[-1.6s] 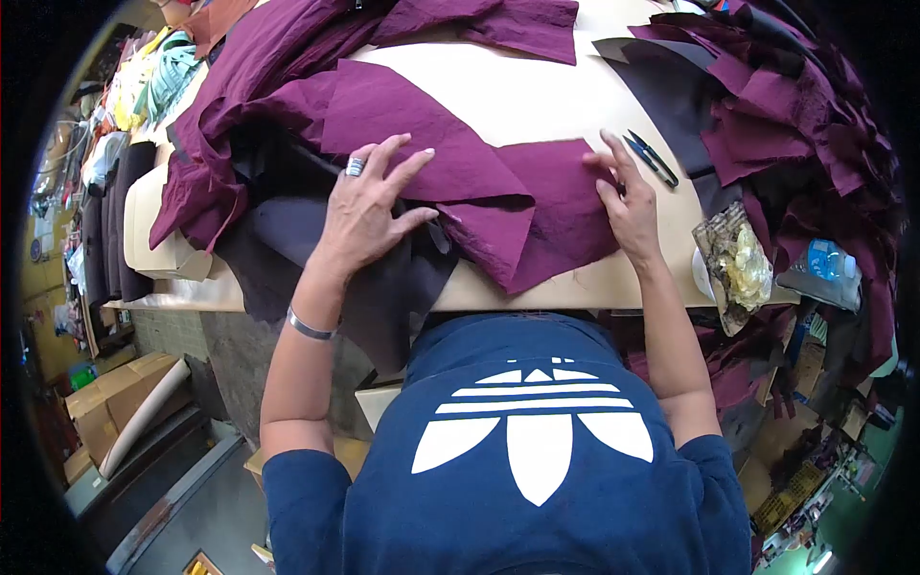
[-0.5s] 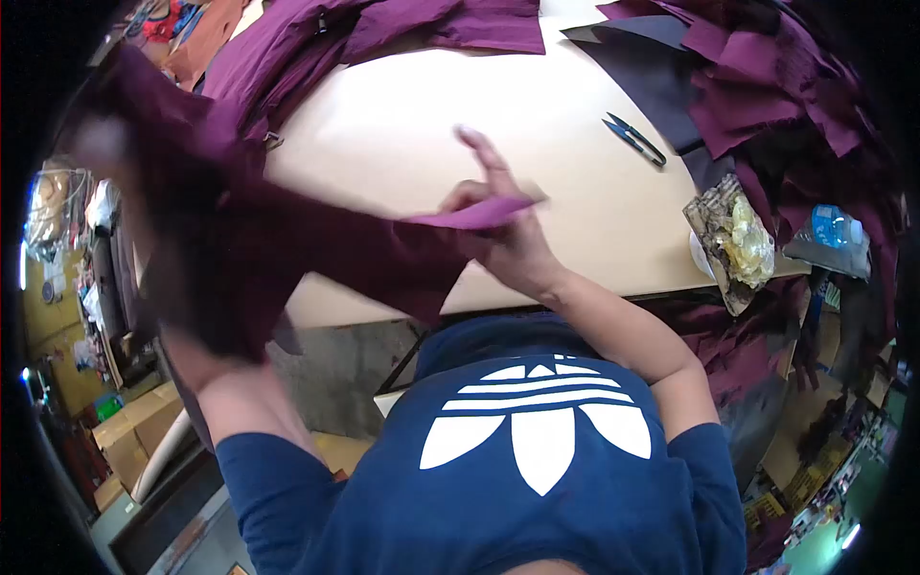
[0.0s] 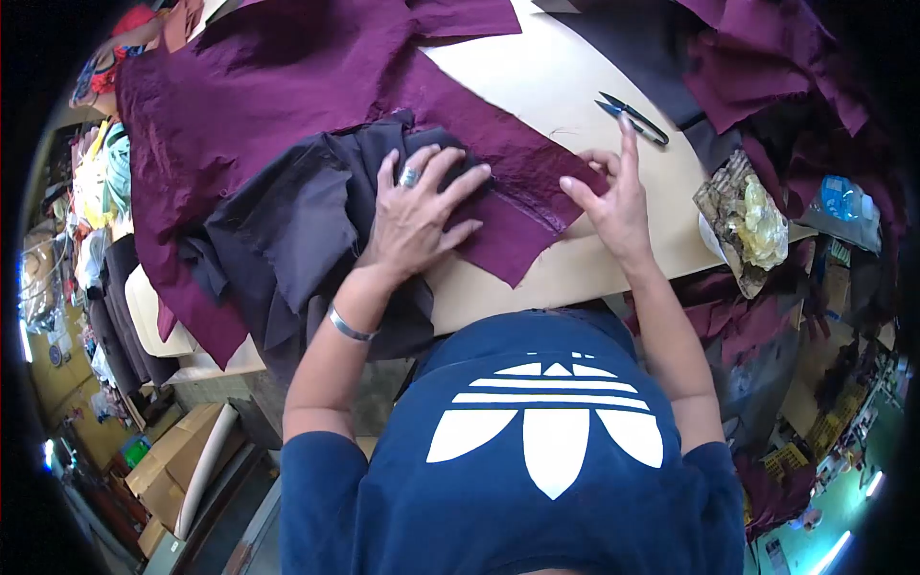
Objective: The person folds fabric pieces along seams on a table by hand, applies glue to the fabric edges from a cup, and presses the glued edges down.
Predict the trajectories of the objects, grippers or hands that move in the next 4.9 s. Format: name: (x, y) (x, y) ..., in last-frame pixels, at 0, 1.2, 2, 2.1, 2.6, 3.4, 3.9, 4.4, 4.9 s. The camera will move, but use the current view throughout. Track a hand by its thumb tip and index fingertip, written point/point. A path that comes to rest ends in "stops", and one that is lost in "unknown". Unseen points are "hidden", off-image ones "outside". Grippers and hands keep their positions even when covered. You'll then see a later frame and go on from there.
purple garment piece with dark lining: (323, 165) (319, 168) (343, 172) (345, 171) (343, 170) (326, 167) (322, 162) (317, 159) (327, 176)
left hand: (469, 205)/(476, 165) (496, 173)/(503, 157) (524, 182)/(532, 180) (523, 187)/(531, 187) (542, 195)/(562, 199) (455, 162)/(472, 155) (440, 157)/(448, 152) (424, 150)/(428, 144) (493, 199)/(505, 182)
right hand: (560, 181)/(618, 116) (536, 128)/(529, 81) (534, 128)/(516, 93) (536, 128)/(515, 94) (536, 141)/(518, 98) (550, 128)/(518, 100) (549, 128)/(518, 100) (551, 127)/(519, 100) (534, 132)/(517, 93)

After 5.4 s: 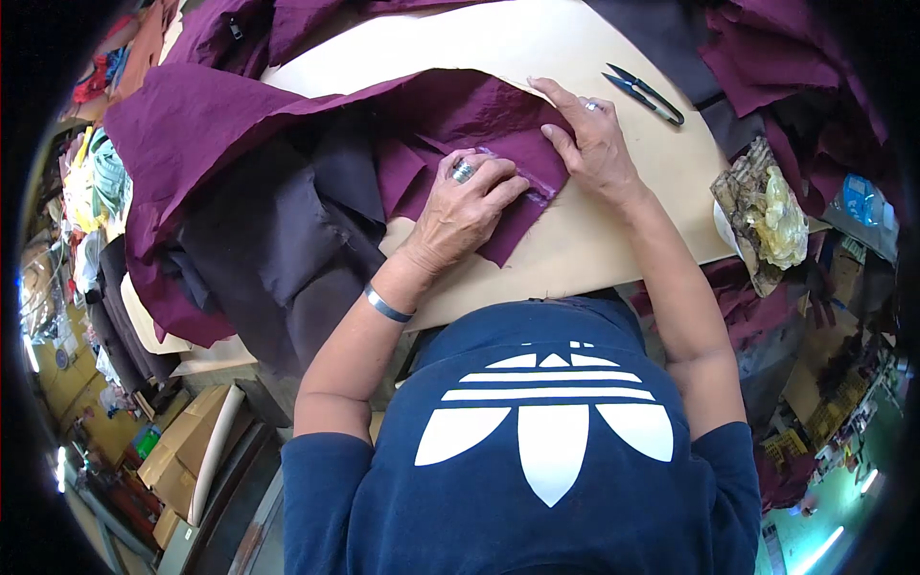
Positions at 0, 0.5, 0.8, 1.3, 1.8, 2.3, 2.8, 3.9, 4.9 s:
purple garment piece with dark lining: (309, 172) (315, 167) (314, 165) (312, 171) (313, 172) (311, 172) (308, 172) (302, 189) (291, 185)
left hand: (494, 199)/(524, 181) (503, 202)/(530, 186) (502, 220)/(529, 195) (505, 237)/(547, 219) (498, 221)/(536, 192) (483, 207)/(509, 176) (463, 200)/(487, 164) (452, 195)/(481, 161) (428, 188)/(451, 152)
right hand: (546, 126)/(531, 78) (546, 123)/(534, 81) (547, 124)/(535, 79) (545, 125)/(533, 83) (545, 123)/(526, 73) (537, 113)/(510, 66) (528, 109)/(495, 57) (503, 122)/(471, 60) (479, 82)/(426, 45)

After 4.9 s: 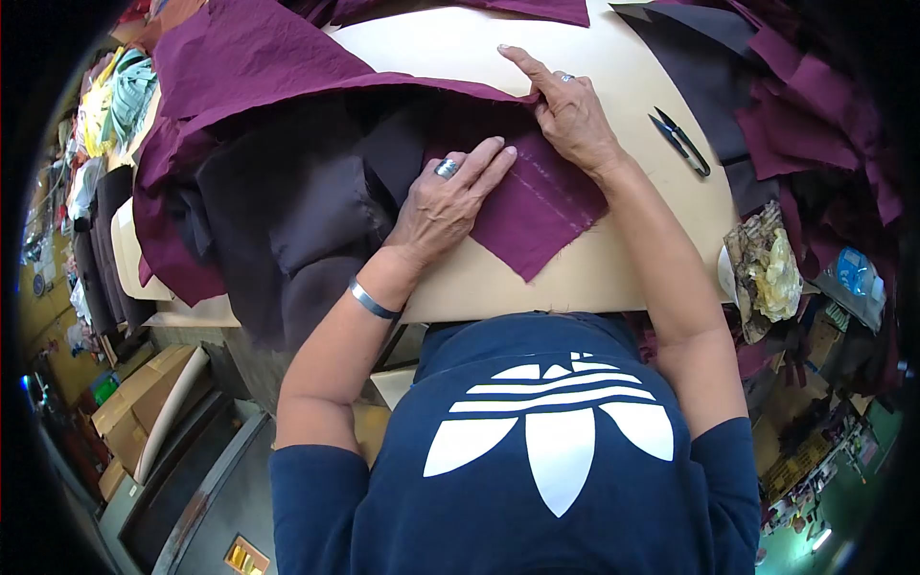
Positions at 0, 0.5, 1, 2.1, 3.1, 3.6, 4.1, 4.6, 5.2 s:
black thread snips: (680, 142) (680, 142) (680, 142) (680, 142) (680, 142) (680, 142) (680, 142) (680, 142) (668, 126)
left hand: (468, 183)/(500, 154) (478, 194)/(515, 167) (453, 171)/(478, 146) (446, 149)/(471, 123) (419, 90)/(417, 72) (415, 72)/(402, 72) (437, 87)/(416, 77) (447, 98)/(421, 76) (453, 115)/(444, 76)
right hand: (539, 95)/(503, 47) (536, 99)/(498, 55) (508, 84)/(480, 38) (499, 70)/(472, 26) (485, 158)/(446, 134) (483, 160)/(435, 140) (466, 150)/(432, 121) (573, 245)/(546, 210) (672, 146)/(675, 124)

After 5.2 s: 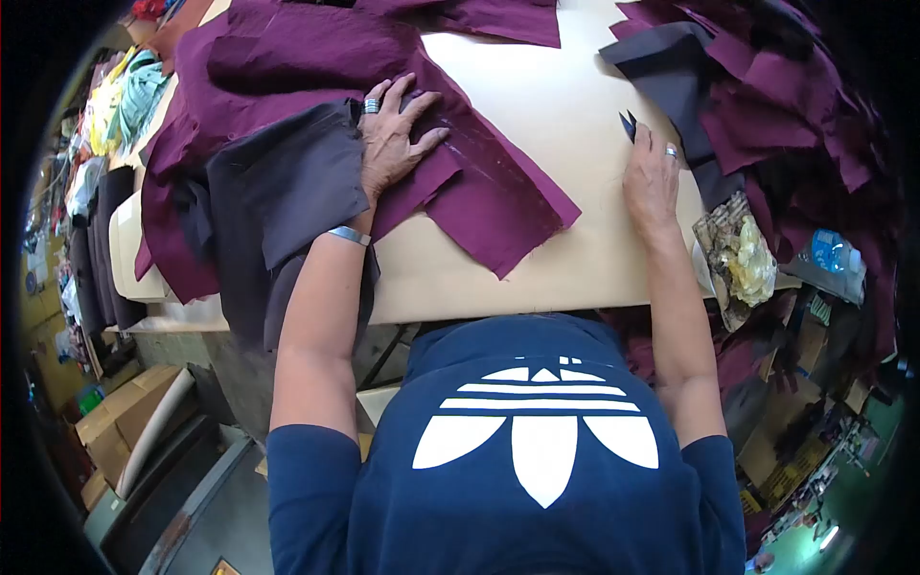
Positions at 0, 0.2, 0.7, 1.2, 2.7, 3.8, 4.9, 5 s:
purple garment piece with dark lining: (338, 144) (333, 145) (340, 152) (343, 156) (327, 159) (344, 174) (354, 154) (354, 152)
black thread snips: (634, 132) (635, 119) (458, 120) hidden hidden (635, 142) stops
left hand: (440, 128)/(433, 93) (434, 124)/(438, 94) (416, 135)/(434, 94) (405, 130)/(434, 96) (356, 222)/(326, 190) (367, 267)/(349, 211) (303, 249)/(282, 231) (305, 245)/(284, 229)
right hand: (639, 150)/(640, 130) (628, 127)/(628, 110) (468, 120)/(453, 111) (456, 122)/(439, 120) (589, 174)/(571, 94) (514, 143)/(477, 88) (505, 179)/(450, 130) (506, 178)/(446, 133)

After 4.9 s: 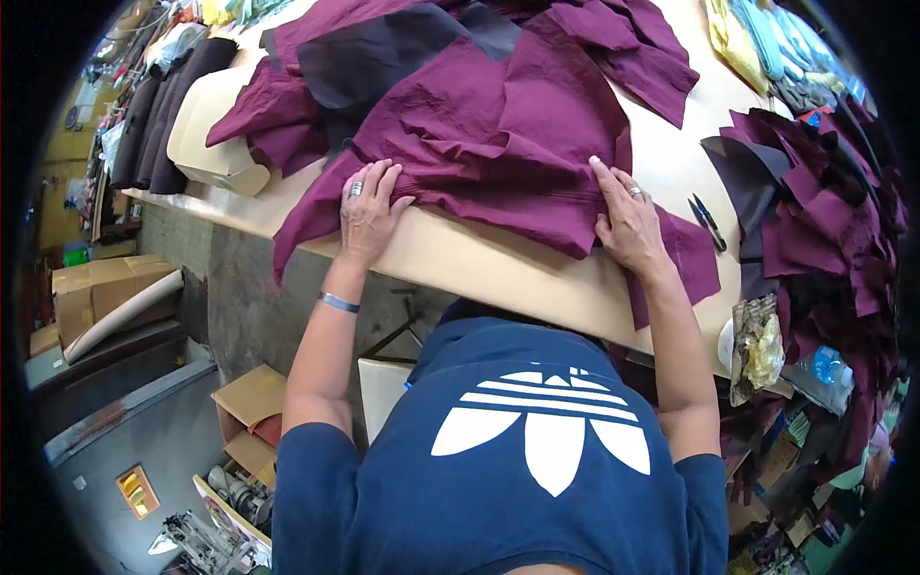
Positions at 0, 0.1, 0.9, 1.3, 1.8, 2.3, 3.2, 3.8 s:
purple garment piece with dark lining: (467, 137) (466, 135) (487, 209) outside (427, 12) outside stops
left hand: (409, 193)/(400, 167) (410, 191)/(400, 166) (284, 192)/(313, 146) unknown
right hand: (612, 214)/(596, 156) (612, 213)/(589, 156) (725, 154)/(646, 79) unknown

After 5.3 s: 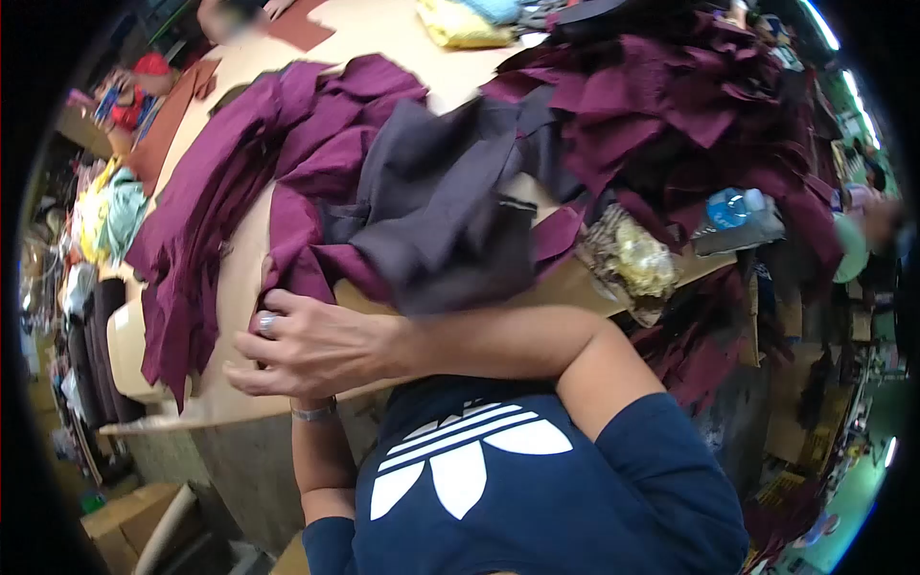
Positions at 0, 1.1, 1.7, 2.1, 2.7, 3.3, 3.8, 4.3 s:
purple garment piece with dark lining: (402, 208) (373, 291) (228, 387) (290, 323) (289, 292) (278, 297) (291, 267) (308, 225)
left hand: (301, 323)/(275, 291) (256, 338)/(253, 315) (133, 420)/(127, 402) (197, 270)/(172, 242) (342, 329)/(337, 329) (278, 306)/(266, 281) (302, 306)/(324, 273) (349, 251)/(355, 231)
right hand: (267, 376)/(247, 362) (493, 346)/(494, 309) (352, 328)/(315, 289) (459, 234)/(436, 200) (446, 264)/(412, 248) (350, 207)/(292, 201) (436, 245)/(407, 232) (371, 320)/(362, 279)

